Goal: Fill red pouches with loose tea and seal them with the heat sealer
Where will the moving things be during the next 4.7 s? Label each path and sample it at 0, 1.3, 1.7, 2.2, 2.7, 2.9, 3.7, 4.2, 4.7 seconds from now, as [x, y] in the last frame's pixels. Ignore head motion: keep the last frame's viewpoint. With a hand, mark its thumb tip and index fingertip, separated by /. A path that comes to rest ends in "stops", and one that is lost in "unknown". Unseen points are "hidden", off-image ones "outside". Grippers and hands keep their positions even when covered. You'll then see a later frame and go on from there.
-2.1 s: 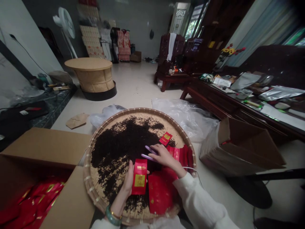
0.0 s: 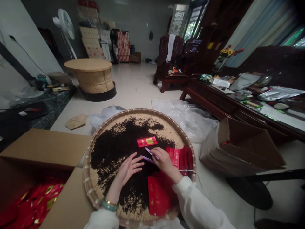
red pouch with gold label: [147, 142] [141, 169] [142, 157] [142, 159] [148, 165] [145, 171] [139, 177] [143, 178] [140, 183]
left hand: [133, 155]/[137, 153] [137, 164]/[136, 172] [117, 145]/[116, 142] [129, 142]/[126, 142] [136, 133]/[136, 131] [138, 141]/[140, 140] [144, 169]/[140, 172] [144, 175]/[145, 176] [144, 187]/[146, 172]
right hand: [154, 152]/[150, 149] [138, 160]/[136, 157] [144, 157]/[145, 159] [147, 156]/[150, 159] [153, 163]/[156, 166] [151, 168]/[153, 170] [143, 173]/[145, 177] [142, 185]/[143, 187] [142, 192]/[147, 188]

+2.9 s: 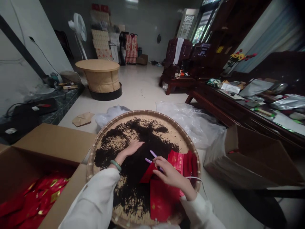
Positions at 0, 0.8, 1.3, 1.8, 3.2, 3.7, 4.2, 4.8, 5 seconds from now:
red pouch with gold label: [148, 173] [143, 178] [146, 179] [143, 184] [126, 166] [138, 162] [137, 160] [139, 167] [144, 168]
handful of loose tea leaves: hidden hidden hidden hidden hidden [150, 148] [144, 153] hidden hidden
left hand: [142, 142]/[144, 141] [147, 171]/[144, 173] [147, 177]/[148, 177] [147, 189]/[149, 174] [130, 171]/[127, 159] [141, 166]/[138, 156] [142, 165]/[138, 154] [141, 169]/[141, 153] [144, 173]/[146, 161]
right hand: [154, 170]/[157, 172] [146, 175]/[148, 179] [144, 187]/[145, 189] [144, 193]/[150, 190] [131, 159]/[133, 154] [156, 138]/[150, 140] [155, 142]/[144, 145] [140, 166]/[141, 165] [141, 156]/[144, 160]

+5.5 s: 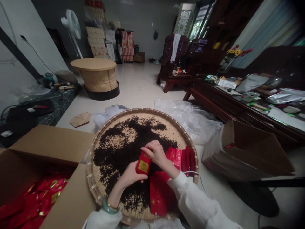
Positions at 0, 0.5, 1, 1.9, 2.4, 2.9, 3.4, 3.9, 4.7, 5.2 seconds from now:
red pouch with gold label: [144, 163] [142, 164] [139, 171] [135, 169] [138, 169] [142, 172] [144, 168] [144, 179] [145, 177] [142, 175]
left hand: [147, 177]/[145, 167] [147, 174]/[147, 169] [142, 186]/[144, 178] [142, 176]/[143, 168] [146, 177]/[144, 171] [140, 160]/[146, 163] [153, 177]/[149, 172] [151, 177]/[151, 171] [145, 170]/[151, 167] [141, 165]/[147, 160]
right hand: [140, 149]/[144, 153] [137, 161]/[140, 160] [144, 182]/[141, 175] [147, 156]/[144, 151] [139, 181]/[138, 166] [140, 159]/[142, 158] [140, 155]/[145, 157] [137, 161]/[146, 163] [154, 176]/[148, 176] [152, 169]/[150, 171]

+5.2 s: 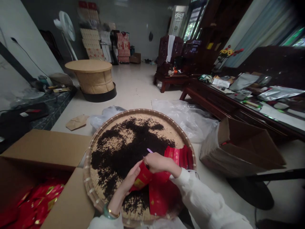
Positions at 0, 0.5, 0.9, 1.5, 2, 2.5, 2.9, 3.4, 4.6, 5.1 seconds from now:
purple heat sealer: [150, 151] [150, 151] [150, 151] [150, 151] [150, 151] [150, 151] [150, 151] [151, 156] [141, 160] [142, 159]
red pouch with gold label: [141, 176] [140, 174] [137, 173] [138, 171] [140, 171] [140, 169] [142, 177] [136, 170] [140, 177] [140, 177]
left hand: [139, 166]/[145, 161] [137, 163]/[141, 158] [133, 160]/[141, 160] [144, 173]/[143, 163] [138, 160]/[140, 164] [149, 175]/[148, 169] [152, 181]/[150, 175] [143, 165]/[141, 160] [148, 171]/[147, 167] [148, 171]/[146, 167]
right hand: [151, 170]/[149, 172] [145, 164]/[143, 165] [143, 151]/[141, 143] [138, 164]/[137, 158] [139, 159]/[139, 159] [138, 157]/[140, 159] [134, 163]/[141, 164] [154, 164]/[153, 152] [142, 162]/[142, 161] [143, 162]/[142, 160]

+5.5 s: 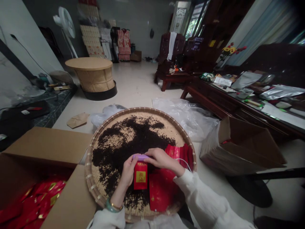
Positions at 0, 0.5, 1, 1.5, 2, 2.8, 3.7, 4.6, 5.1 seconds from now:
purple heat sealer: [143, 157] [141, 159] [141, 159] [141, 158] [143, 156] [143, 157] [147, 163] stops
red pouch with gold label: hidden hidden hidden hidden hidden hidden hidden [156, 191] [141, 185]
left hand: [138, 156]/[140, 155] [138, 157]/[141, 160] [138, 157]/[141, 160] [138, 158]/[141, 160] [134, 155]/[147, 165] [133, 155]/[148, 169] [136, 156]/[148, 163] [116, 156]/[123, 155] [148, 179]/[151, 171]
right hand: [143, 160]/[144, 159] [139, 160]/[144, 162] [139, 161]/[144, 163] [138, 161]/[144, 163] [141, 157]/[144, 159] [141, 159]/[143, 159] [140, 160]/[144, 164] [155, 175]/[153, 177] [155, 174]/[151, 177]

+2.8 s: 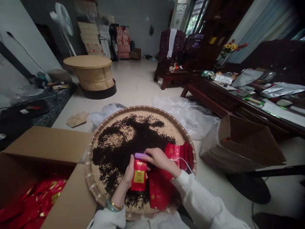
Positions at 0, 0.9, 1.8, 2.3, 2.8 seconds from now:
purple heat sealer: [143, 156] [148, 161] stops
red pouch with gold label: hidden hidden [156, 189] [140, 184] [145, 177]
left hand: [133, 154]/[148, 168] [136, 154]/[148, 162] [116, 155]/[123, 154] [148, 177]/[151, 169] [148, 166]/[148, 166]
right hand: [140, 157]/[143, 158] [140, 159]/[143, 162] [155, 174]/[153, 175] [155, 172]/[151, 176] [150, 165]/[145, 156]

